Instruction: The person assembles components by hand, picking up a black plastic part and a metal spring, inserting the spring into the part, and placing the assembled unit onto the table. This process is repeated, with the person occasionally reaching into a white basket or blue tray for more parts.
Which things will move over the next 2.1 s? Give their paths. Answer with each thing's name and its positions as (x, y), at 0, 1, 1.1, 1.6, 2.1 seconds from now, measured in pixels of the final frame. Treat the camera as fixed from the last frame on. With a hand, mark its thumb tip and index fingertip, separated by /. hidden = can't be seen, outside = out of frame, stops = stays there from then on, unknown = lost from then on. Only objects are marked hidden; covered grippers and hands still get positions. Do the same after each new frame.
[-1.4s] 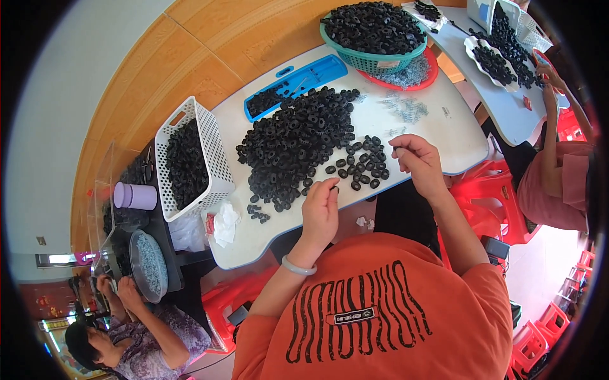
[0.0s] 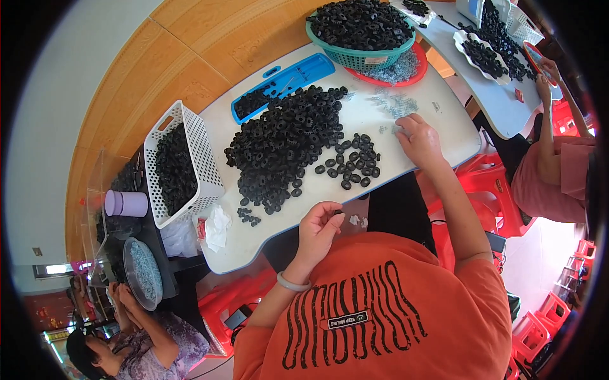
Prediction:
black plastic ring part: hidden (336, 209) (333, 208) (333, 181) (339, 195)
small metal spring: hidden (387, 136) (388, 135) (364, 171) (349, 190)
right hand: (401, 133)/(401, 128) (391, 137)/(386, 132) (390, 134)/(386, 131) (374, 164)/(364, 163) (360, 185)/(353, 179)

